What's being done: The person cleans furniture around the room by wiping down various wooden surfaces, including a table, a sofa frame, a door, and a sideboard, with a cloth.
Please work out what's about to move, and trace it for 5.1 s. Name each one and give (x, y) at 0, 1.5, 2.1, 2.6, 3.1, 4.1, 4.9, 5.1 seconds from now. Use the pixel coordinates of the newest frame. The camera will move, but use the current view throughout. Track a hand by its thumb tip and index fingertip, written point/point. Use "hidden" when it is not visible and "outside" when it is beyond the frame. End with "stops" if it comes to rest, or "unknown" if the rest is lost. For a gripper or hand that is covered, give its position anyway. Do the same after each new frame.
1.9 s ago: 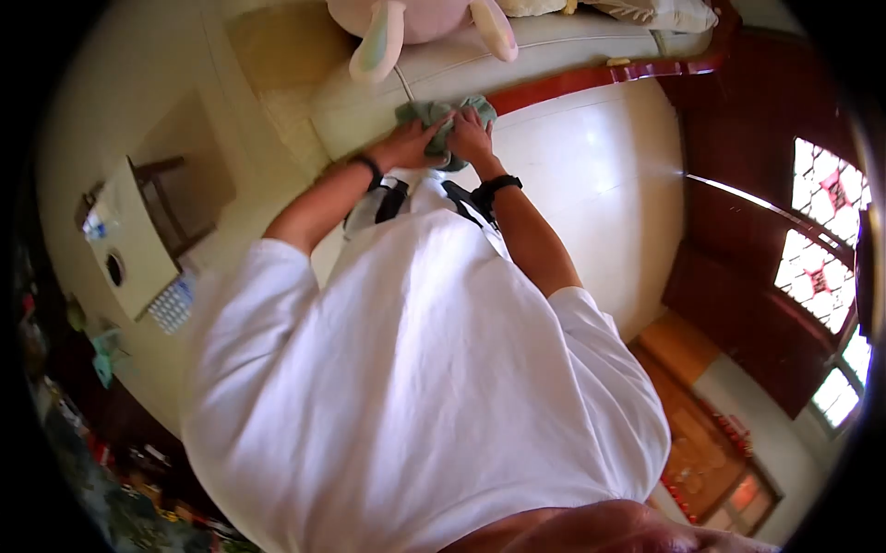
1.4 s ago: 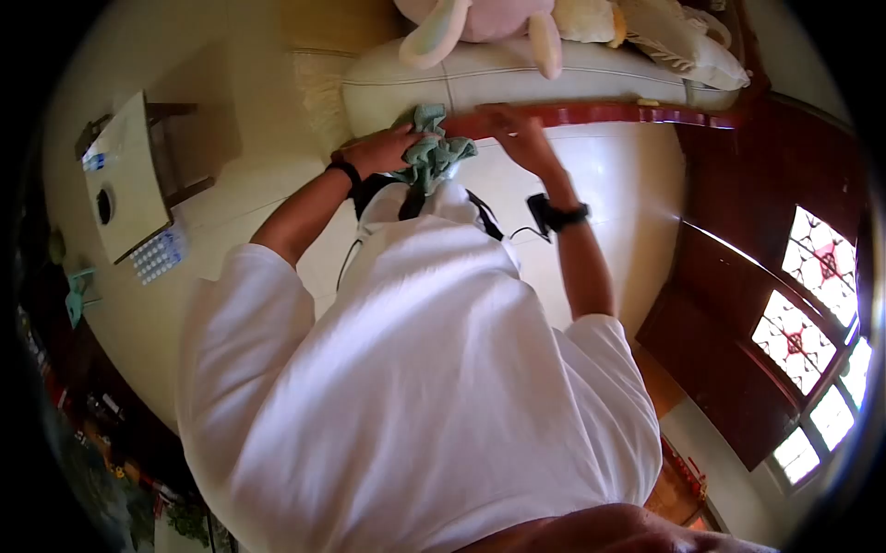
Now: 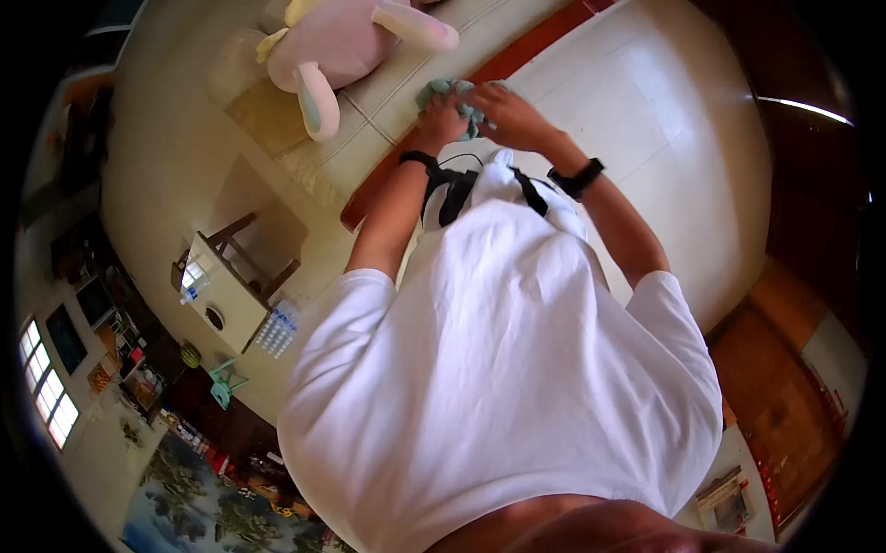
green cleaning cloth: (451, 102) (539, 37) outside (557, 11) outside outside outside outside
left hand: (467, 119)/(452, 85) (554, 57)/(543, 22) (590, 34)/(591, 15) (542, 38)/(543, 32) (566, 22)/(551, 16) (611, 36)/(596, 12) outside outside
right hand: (484, 125)/(461, 97) (543, 71)/(550, 55) (601, 11)/outside (536, 20)/outside (570, 9)/outside (608, 12)/outside outside outside

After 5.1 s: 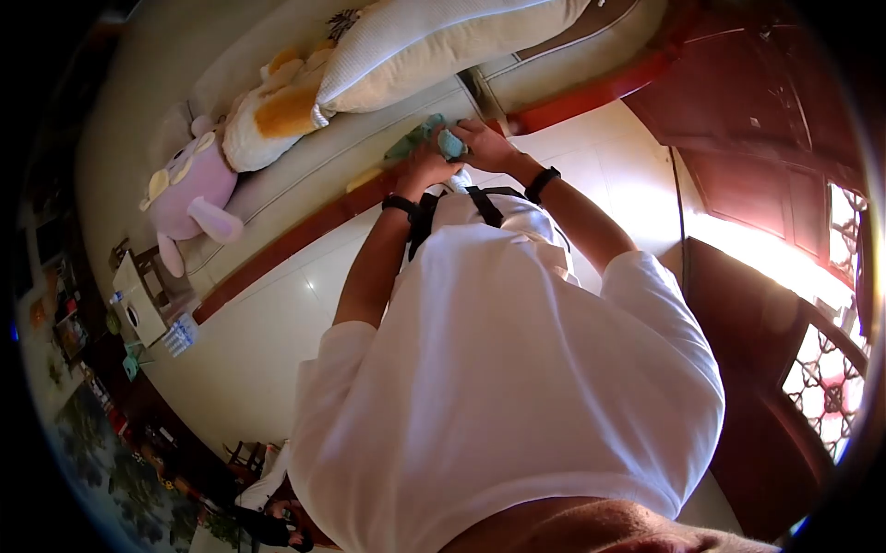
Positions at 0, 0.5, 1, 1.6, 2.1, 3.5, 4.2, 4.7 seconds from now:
green cleaning cloth: (431, 140) (423, 154) (421, 153) (555, 93) (595, 81) (648, 53) (569, 94) (527, 118)
left hand: (462, 164)/(439, 123) (421, 177)/(403, 144) (424, 176)/(402, 146) (572, 122)/(560, 90) (600, 105)/(593, 73) (661, 81)/(643, 40) (568, 114)/(549, 108) (532, 123)/(500, 117)
right hand: (457, 159)/(449, 137) (421, 178)/(410, 148) (429, 173)/(410, 147) (574, 115)/(560, 89) (602, 97)/(606, 72) (668, 69)/(656, 42) (592, 105)/(562, 82) (535, 125)/(506, 113)

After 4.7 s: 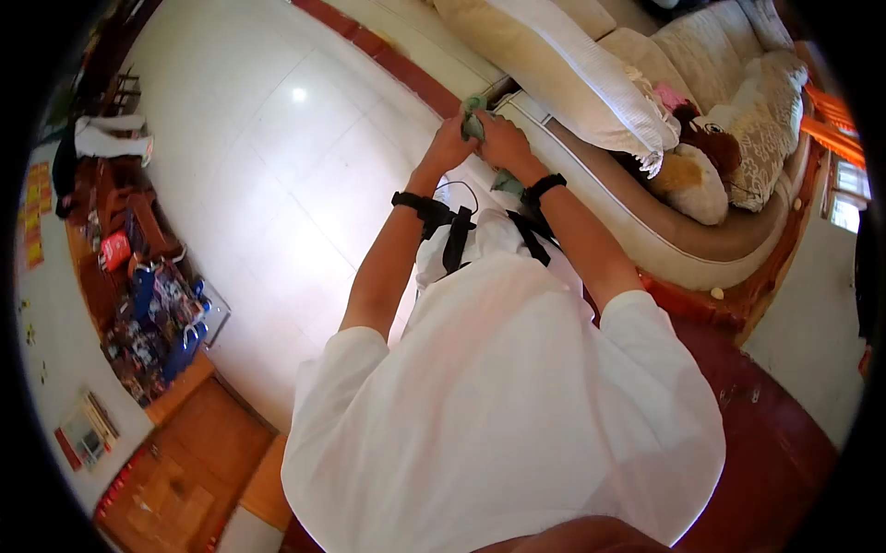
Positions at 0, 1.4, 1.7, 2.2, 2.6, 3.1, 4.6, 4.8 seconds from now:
green cleaning cloth: (479, 131) (602, 243) (627, 267) (695, 289) (694, 285) (668, 284) (675, 298) (671, 293)
left hand: (476, 137)/(468, 105) (625, 276)/(610, 248) (654, 306)/(644, 266) (685, 304)/(698, 288) (668, 293)/(685, 284) (647, 309)/(661, 297) (657, 313)/(676, 300) (656, 298)/(681, 279)
right hand: (476, 142)/(474, 108) (608, 276)/(616, 254) (635, 295)/(641, 276) (693, 310)/(700, 294) (703, 296)/(708, 277) (676, 284)/(679, 263) (673, 301)/(686, 286) (675, 276)/(687, 262)

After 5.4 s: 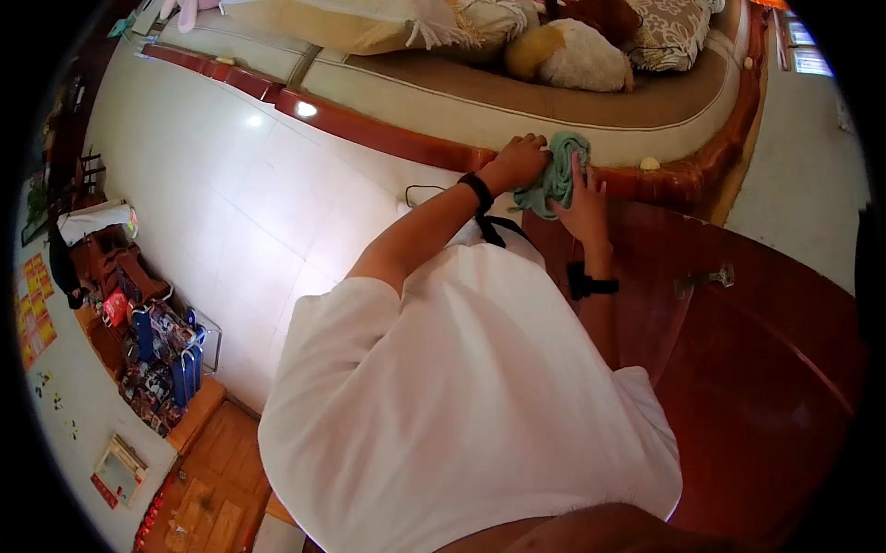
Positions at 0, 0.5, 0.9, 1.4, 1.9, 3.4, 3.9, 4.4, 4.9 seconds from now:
green cleaning cloth: (558, 173) (416, 136) (438, 136) (518, 152) (488, 149) (353, 113) (422, 134) (374, 114) (351, 105)
left hand: (536, 165)/(540, 160) (374, 132)/(371, 118) (425, 140)/(421, 119) (456, 168)/(494, 135) (441, 172)/(449, 140) (337, 122)/(338, 98) (419, 152)/(416, 133) (360, 128)/(369, 107) (314, 126)/(329, 93)
right hand: (555, 196)/(576, 152) (472, 189)/(459, 134) (468, 178)/(466, 133) (550, 200)/(547, 154) (532, 193)/(533, 153) (356, 149)/(363, 109) (447, 180)/(454, 138) (375, 154)/(381, 127) (382, 150)/(390, 94)

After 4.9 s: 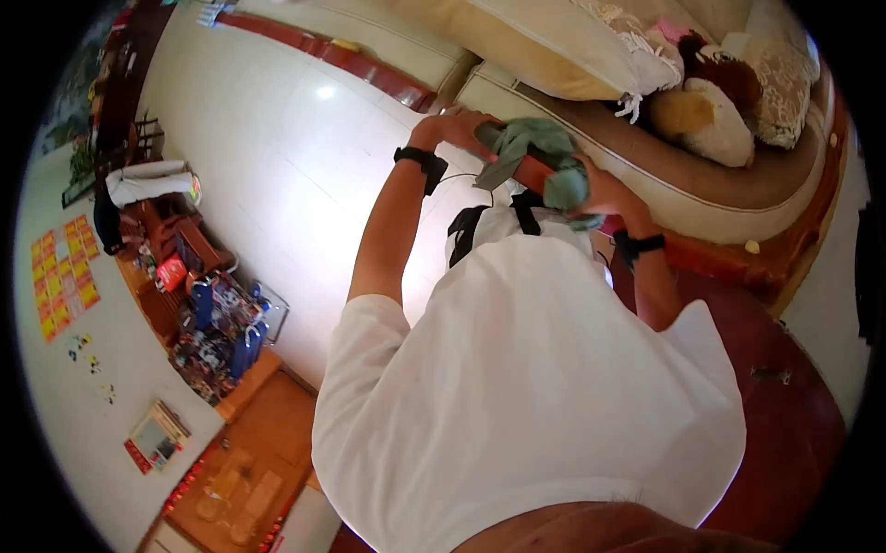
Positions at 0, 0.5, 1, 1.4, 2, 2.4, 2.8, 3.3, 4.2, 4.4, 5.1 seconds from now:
green cleaning cloth: (534, 152) (569, 178) (477, 121) (433, 90) (403, 73) (394, 62) (378, 59) (348, 42) (337, 34) (363, 47) (284, 27)
left hand: (491, 165)/(500, 125) (517, 193)/(545, 164) (448, 125)/(459, 103) (414, 107)/(422, 93) (402, 102)/(407, 73) (394, 90)/(398, 65) (365, 67)/(378, 52) (326, 50)/(341, 35) (325, 38)/(330, 33) (341, 46)/(349, 39) (268, 32)/(278, 17)
right hand: (569, 215)/(574, 151) (600, 236)/(614, 184) (495, 163)/(505, 125) (430, 119)/(445, 88) (415, 91)/(427, 75) (404, 93)/(415, 78) (375, 90)/(397, 64) (345, 71)/(374, 47) (345, 33)/(356, 37) (381, 54)/(386, 58) (288, 44)/(300, 22)

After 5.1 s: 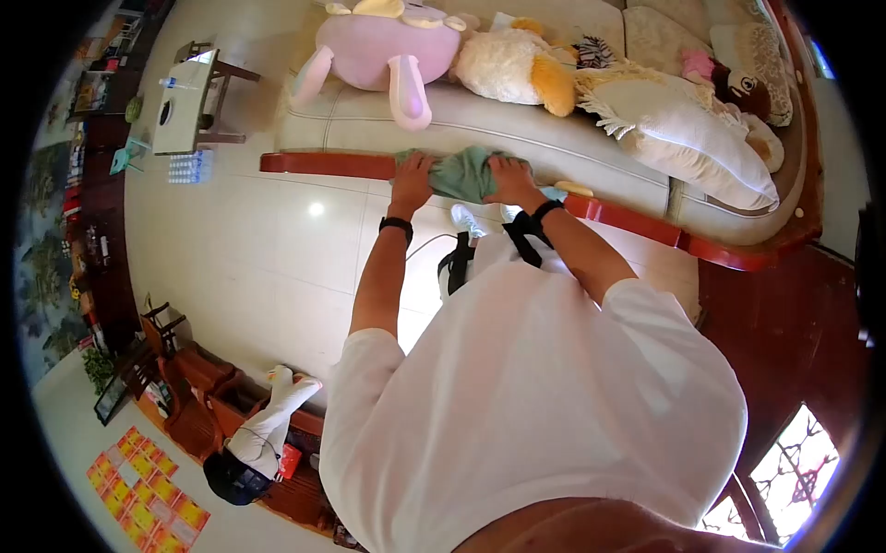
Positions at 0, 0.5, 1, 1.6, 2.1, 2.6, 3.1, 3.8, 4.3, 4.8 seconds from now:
green cleaning cloth: (462, 174) (524, 185) (576, 195) (506, 173) (364, 161) (508, 178) (504, 178) (312, 157) (340, 159) (441, 167)
left hand: (425, 182)/(435, 158) (504, 201)/(509, 174) (554, 213)/(563, 181) (497, 191)/(501, 181) (344, 172)/(346, 149) (497, 197)/(504, 180) (481, 201)/(492, 176) (294, 176)/(295, 146) (335, 183)/(336, 164) (424, 194)/(434, 167)
right hand: (490, 200)/(493, 165) (544, 211)/(544, 176) (591, 222)/(603, 191) (510, 201)/(516, 162) (390, 179)/(385, 152) (519, 204)/(525, 177) (521, 194)/(532, 168) (341, 178)/(340, 148) (353, 170)/(358, 154) (459, 188)/(461, 163)

